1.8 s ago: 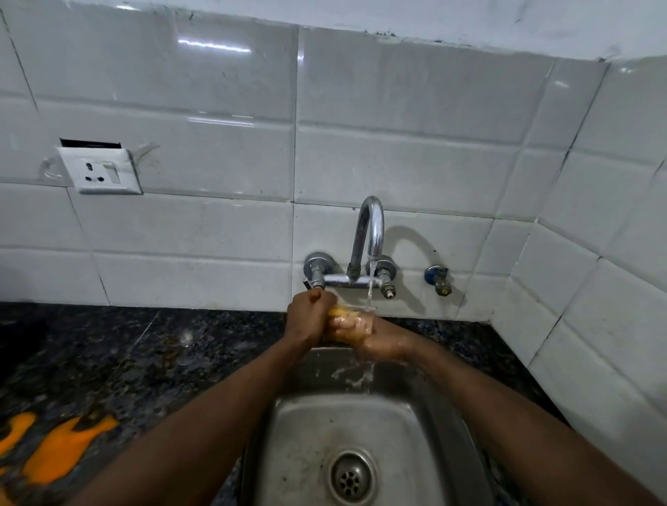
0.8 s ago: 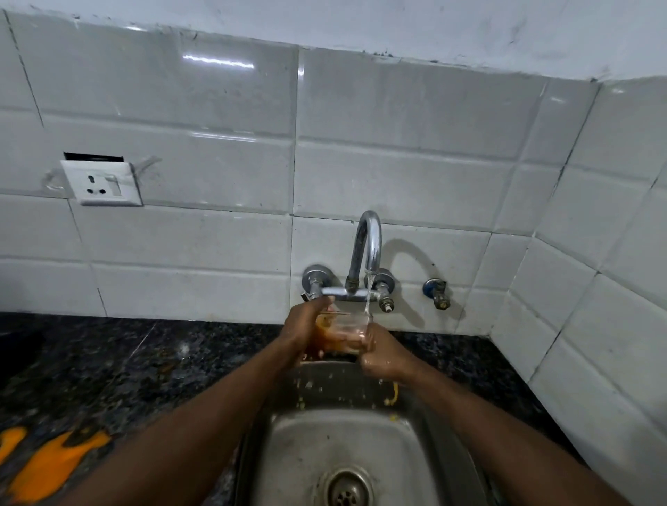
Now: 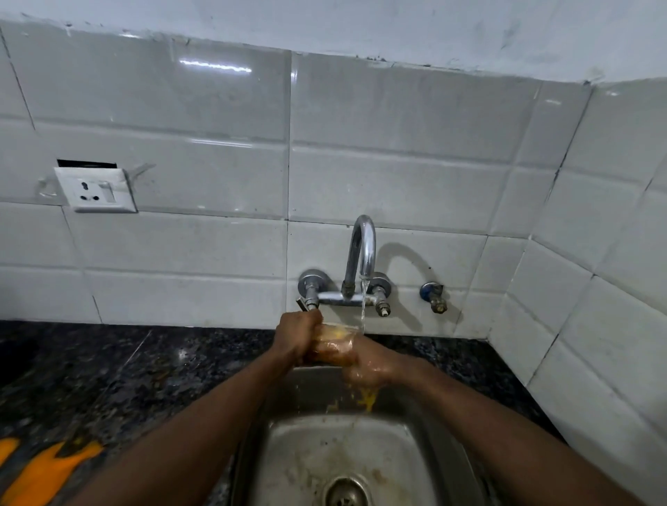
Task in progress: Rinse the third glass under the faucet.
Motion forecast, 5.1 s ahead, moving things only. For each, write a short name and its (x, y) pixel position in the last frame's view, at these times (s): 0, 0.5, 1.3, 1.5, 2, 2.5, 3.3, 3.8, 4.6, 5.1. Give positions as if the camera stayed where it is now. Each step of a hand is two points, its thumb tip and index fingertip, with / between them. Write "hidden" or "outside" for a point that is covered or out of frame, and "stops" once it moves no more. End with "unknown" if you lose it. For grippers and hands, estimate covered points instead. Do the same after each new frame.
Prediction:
left hand: (320, 313)/(323, 326) (327, 317)/(331, 321) (321, 324)/(329, 338) (324, 314)/(328, 326) (322, 318)/(328, 334) (326, 311)/(328, 319) (324, 316)/(330, 328) (306, 334)/(326, 351) (322, 303)/(326, 320) (318, 310)/(329, 322)
right hand: (344, 370)/(315, 355) (355, 304)/(339, 328) (346, 313)/(341, 340) (353, 310)/(342, 335) (349, 306)/(347, 327) (352, 305)/(346, 325) (350, 307)/(345, 332) (334, 298)/(343, 313) (351, 310)/(344, 320) (330, 356)/(334, 321)

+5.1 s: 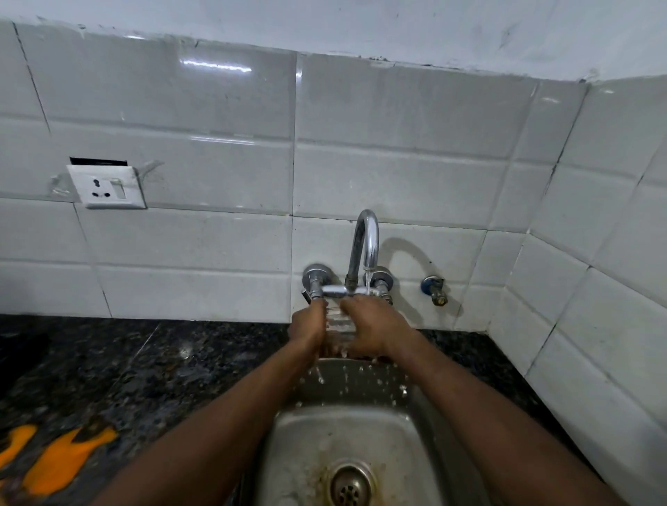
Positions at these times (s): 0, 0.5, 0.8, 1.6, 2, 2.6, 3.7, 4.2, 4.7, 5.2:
clear drinking glass: (339, 326) (348, 327) (353, 318) (349, 309) (350, 321) (346, 313) (353, 321) (363, 320) (365, 321) (369, 318)
left hand: (323, 302)/(334, 313) (345, 298)/(349, 306) (357, 295)/(352, 298) (324, 283)/(348, 307) (333, 293)/(344, 302) (329, 282)/(333, 296) (357, 282)/(351, 303) (327, 285)/(339, 298) (335, 323)/(352, 334) (374, 284)/(355, 295)
right hand: (335, 345)/(338, 312) (338, 356)/(335, 316) (337, 337)/(343, 309) (329, 329)/(350, 283) (348, 294)/(371, 286) (344, 328)/(339, 286) (338, 333)/(347, 296) (336, 328)/(360, 294) (342, 318)/(371, 290) (379, 299)/(357, 322)

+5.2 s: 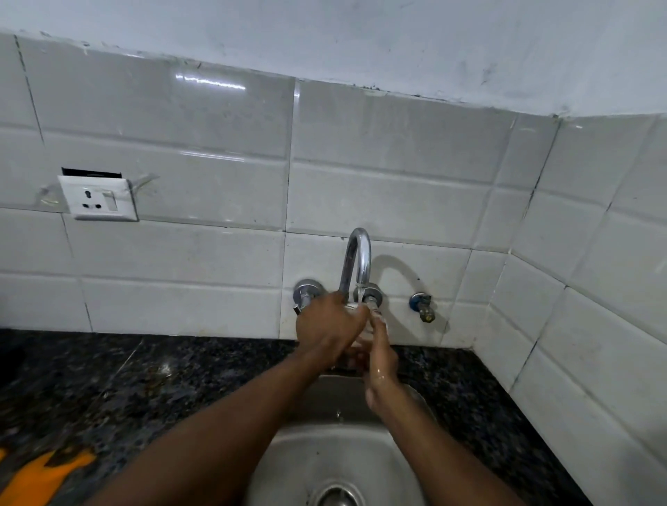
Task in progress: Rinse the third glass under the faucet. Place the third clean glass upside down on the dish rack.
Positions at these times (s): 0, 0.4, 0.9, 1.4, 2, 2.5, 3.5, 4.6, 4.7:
clear drinking glass: (361, 334) (349, 346) (342, 340) (352, 350) (346, 331) (321, 363) (142, 341) outside outside
left hand: (365, 301)/(346, 311) (346, 304)/(337, 316) (309, 339)/(317, 350) (304, 317)/(308, 329) (316, 307)/(311, 317) (324, 314)/(313, 324) (94, 314)/(103, 321) outside outside
right hand: (370, 315)/(348, 338) (361, 327)/(327, 351) (333, 316)/(347, 317) (331, 341)/(336, 312) (334, 320)/(347, 301) (317, 365)/(325, 347) (114, 368)/(146, 324) outside outside

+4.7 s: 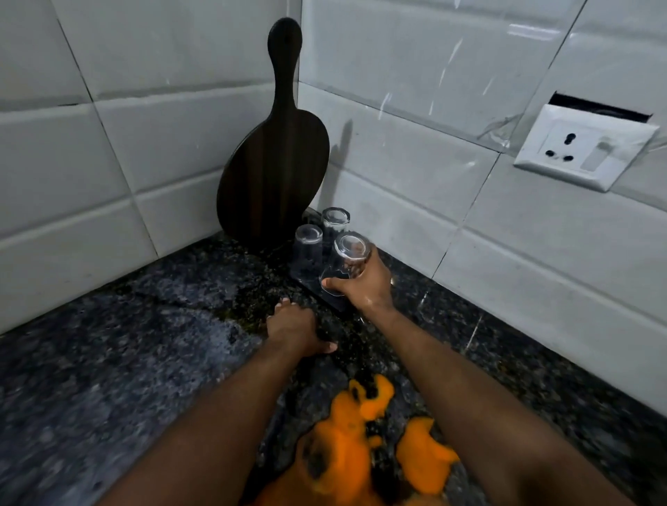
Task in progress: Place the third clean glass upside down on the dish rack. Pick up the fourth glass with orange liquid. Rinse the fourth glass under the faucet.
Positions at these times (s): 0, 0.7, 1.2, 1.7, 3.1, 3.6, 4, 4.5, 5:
ribbed clear drinking glass: (422, 502) (422, 502) (422, 502) outside outside outside outside outside outside
left hand: (335, 347)/(300, 309) (333, 348)/(301, 311) (343, 344)/(332, 348) outside outside outside outside outside outside
right hand: (321, 286)/(351, 247) (317, 287)/(341, 254) (348, 307)/(355, 301) (424, 442)/(398, 455) outside outside outside outside outside

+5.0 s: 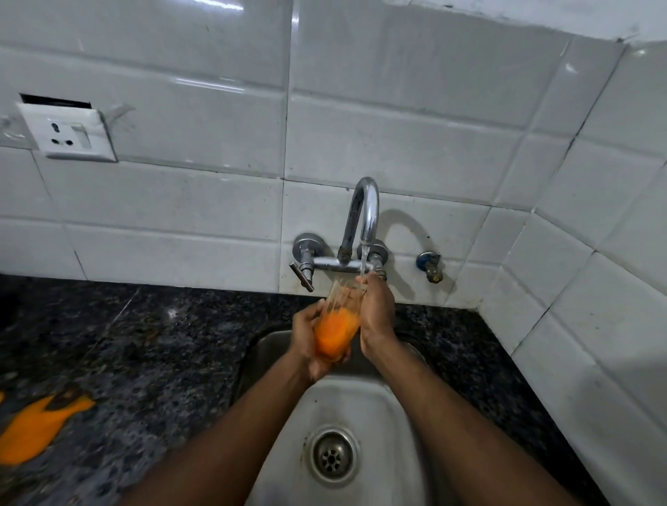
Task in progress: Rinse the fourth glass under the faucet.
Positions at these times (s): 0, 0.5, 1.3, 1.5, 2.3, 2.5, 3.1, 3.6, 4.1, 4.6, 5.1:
ribbed clear drinking glass: (340, 320) (343, 314) (331, 313) (335, 309) (332, 322) (327, 316) (326, 317) (329, 316) (328, 314) (323, 319) (332, 316)
left hand: (324, 305)/(348, 316) (326, 297)/(336, 308) (316, 300)/(329, 320) (320, 292)/(332, 308) (309, 291)/(317, 307) (306, 282)/(314, 295) (307, 277)/(311, 293) (306, 282)/(309, 299) (306, 282)/(313, 292) (303, 287)/(304, 305) (304, 285)/(310, 302)
right hand: (366, 278)/(350, 281) (364, 334)/(337, 324) (344, 329)/(321, 305) (362, 329)/(329, 316) (352, 341)/(326, 324) (345, 343)/(312, 330) (340, 346)/(318, 324) (346, 346)/(327, 328) (335, 345)/(306, 322) (342, 345)/(319, 322) (339, 345)/(318, 319)

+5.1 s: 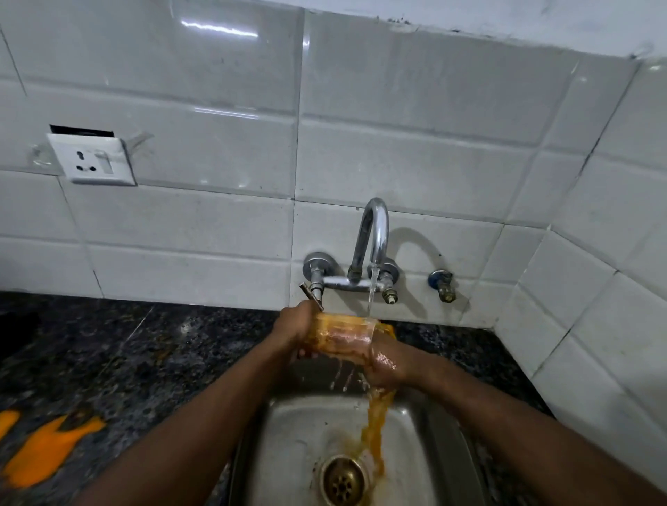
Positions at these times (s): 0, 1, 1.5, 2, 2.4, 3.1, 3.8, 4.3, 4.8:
left hand: (314, 305)/(320, 323) (303, 312)/(316, 330) (316, 313)/(324, 329) (319, 307)/(324, 319) (321, 307)/(326, 319) (323, 310)/(325, 322) (313, 310)/(318, 324) (331, 294)/(322, 310) (336, 303)/(333, 323)
right hand: (349, 369)/(328, 341) (350, 300)/(345, 324) (353, 297)/(350, 326) (364, 304)/(352, 319) (365, 306)/(353, 326) (360, 301)/(352, 324) (353, 299)/(349, 323) (350, 323)/(356, 320) (338, 372)/(349, 326)

